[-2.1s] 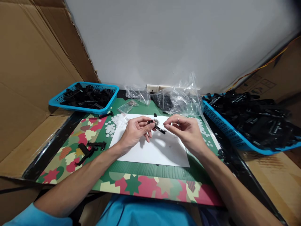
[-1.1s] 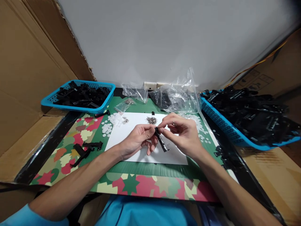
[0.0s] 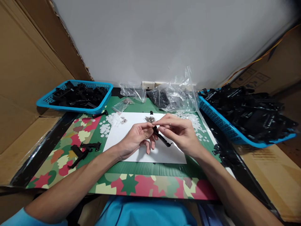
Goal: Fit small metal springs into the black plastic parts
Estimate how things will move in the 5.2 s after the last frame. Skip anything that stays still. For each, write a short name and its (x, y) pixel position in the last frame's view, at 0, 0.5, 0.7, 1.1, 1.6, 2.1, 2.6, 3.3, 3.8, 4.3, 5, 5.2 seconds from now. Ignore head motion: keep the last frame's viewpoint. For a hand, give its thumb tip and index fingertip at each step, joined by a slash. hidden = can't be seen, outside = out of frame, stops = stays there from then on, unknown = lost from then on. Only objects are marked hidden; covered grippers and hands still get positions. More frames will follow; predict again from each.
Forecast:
black plastic part: (162, 138) (157, 129) (157, 130) (157, 133) (153, 134) (153, 134) (152, 134) (153, 119) (105, 92) (107, 93) (111, 94) (112, 95)
thin metal rod tool: hidden hidden hidden (170, 117) (160, 124) (160, 125) (160, 127) hidden hidden hidden (129, 113) (130, 114)
left hand: (156, 129)/(159, 130) (156, 131)/(155, 125) (153, 132)/(155, 127) (153, 136)/(154, 134) (152, 135)/(152, 137) (151, 134)/(152, 137) (147, 133)/(153, 137) (148, 123)/(147, 118) (102, 94)/(105, 92) (103, 95)/(105, 93) (106, 97)/(109, 95) (107, 97)/(109, 95)
right hand: (160, 128)/(153, 123) (161, 129)/(159, 131) (161, 130)/(159, 133) (165, 120)/(156, 122) (155, 123)/(156, 132) (156, 125)/(158, 134) (156, 127)/(157, 134) (175, 112)/(174, 123) (133, 121)/(132, 122) (129, 119)/(128, 121) stops

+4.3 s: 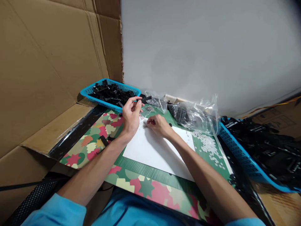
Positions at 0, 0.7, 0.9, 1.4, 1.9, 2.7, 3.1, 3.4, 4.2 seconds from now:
black plastic part: (145, 99) (146, 101) (147, 101) (146, 100) (147, 100) (168, 127) (175, 140) (177, 144) (174, 143)
thin metal rod tool: hidden (154, 120) (154, 121) (156, 120) (153, 123) (184, 129) (183, 138) stops
left hand: (142, 100)/(142, 98) (143, 102)/(144, 100) (144, 102)/(144, 100) (143, 101)/(143, 100) (143, 102)/(144, 100) (168, 130)/(172, 127) (174, 147)/(178, 143) (176, 150)/(180, 148) (175, 148)/(178, 147)
right hand: (150, 124)/(149, 126) (150, 124)/(149, 125) (151, 125)/(150, 125) (153, 126)/(151, 126) (148, 123)/(149, 124) (178, 130)/(178, 132) (181, 140)/(180, 143) (181, 143)/(179, 144) (179, 142)/(178, 143)

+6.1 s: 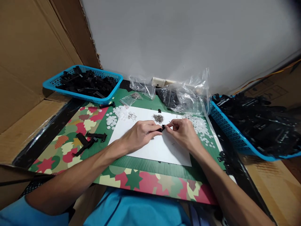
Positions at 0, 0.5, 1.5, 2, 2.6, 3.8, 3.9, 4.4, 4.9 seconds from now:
black plastic part: (161, 129) (162, 128) (162, 128) (162, 127) (163, 117) hidden hidden hidden hidden
thin metal rod tool: hidden hidden (174, 118) (173, 119) hidden hidden hidden (178, 136) (179, 136)
left hand: (161, 132)/(163, 132) (160, 133)/(163, 132) (160, 132)/(163, 132) (160, 130)/(163, 129) (156, 118)/(155, 114) (93, 74)/(97, 73) (73, 64)/(78, 62) (90, 90)/(88, 89) (82, 76)/(78, 73)
right hand: (167, 126)/(168, 131) (172, 117)/(172, 125) (170, 117)/(168, 127) (171, 116)/(169, 127) (171, 121)/(169, 116) (208, 114)/(202, 122) (188, 125)/(187, 134) (176, 143)/(181, 146) (179, 143)/(180, 145)

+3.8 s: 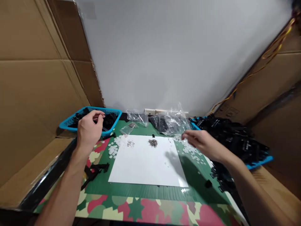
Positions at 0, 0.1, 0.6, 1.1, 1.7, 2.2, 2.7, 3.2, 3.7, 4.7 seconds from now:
black plastic part: hidden hidden hidden hidden hidden (157, 142) (159, 147) (160, 149) (161, 151) (162, 150)
left hand: (102, 115)/(105, 114) (90, 111)/(93, 108) (97, 125)/(95, 124) (92, 116)/(90, 114) (140, 124)/(137, 123) (156, 146)/(154, 145) (159, 150)/(159, 149) (159, 152)/(160, 151) (161, 154)/(163, 151) (161, 151)/(163, 152)
right hand: (186, 134)/(186, 141) (175, 146)/(177, 153) (171, 164)/(176, 166) (173, 163)/(175, 165) (169, 166)/(170, 167) (172, 167)/(171, 168) (170, 164)/(171, 168) (171, 168)/(171, 171) (166, 157)/(168, 161) (164, 151)/(163, 151)

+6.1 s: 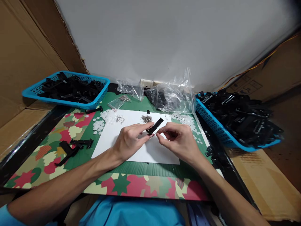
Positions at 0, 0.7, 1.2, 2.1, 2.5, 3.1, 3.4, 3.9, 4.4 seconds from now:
black plastic part: (155, 126) (155, 128) (154, 127) (155, 125) (157, 133) (153, 139) stops
left hand: (150, 134)/(154, 123) (147, 135)/(155, 127) (148, 134)/(154, 128) (155, 137)/(157, 127) (154, 140)/(157, 136) (153, 141)/(154, 140) (152, 140)/(154, 140) (150, 138)/(155, 139) (149, 137)/(154, 141)
right hand: (158, 134)/(157, 136) (157, 135)/(152, 135) (158, 136)/(154, 137) (164, 130)/(158, 128) (166, 125)/(159, 132) (155, 127)/(157, 137) (154, 128)/(155, 137) (155, 130)/(156, 139) (154, 132)/(155, 140)

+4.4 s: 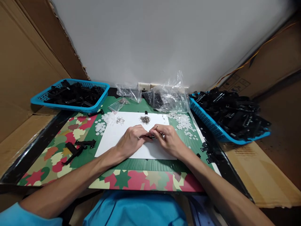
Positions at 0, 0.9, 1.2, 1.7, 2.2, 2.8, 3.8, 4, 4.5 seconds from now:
black plastic part: (150, 136) (156, 161) (156, 154) (129, 119) (149, 122) (149, 128) (145, 120) (146, 120) (147, 130)
thin metal rod tool: hidden hidden hidden hidden (156, 132) (154, 136) (155, 131) (157, 129) (157, 125)
left hand: (147, 136)/(152, 139) (153, 169)/(154, 158) (154, 161)/(154, 153) (126, 128)/(125, 122) (145, 126)/(149, 125) (146, 129)/(151, 131) (144, 122)/(146, 127) (143, 123)/(147, 127) (150, 134)/(152, 129)
right hand: (151, 130)/(152, 138) (122, 124)/(122, 124) (120, 125)/(121, 125) (129, 118)/(134, 117) (153, 125)/(152, 127) (154, 127)/(152, 131) (146, 124)/(146, 127) (149, 122)/(150, 125) (156, 125)/(155, 130)

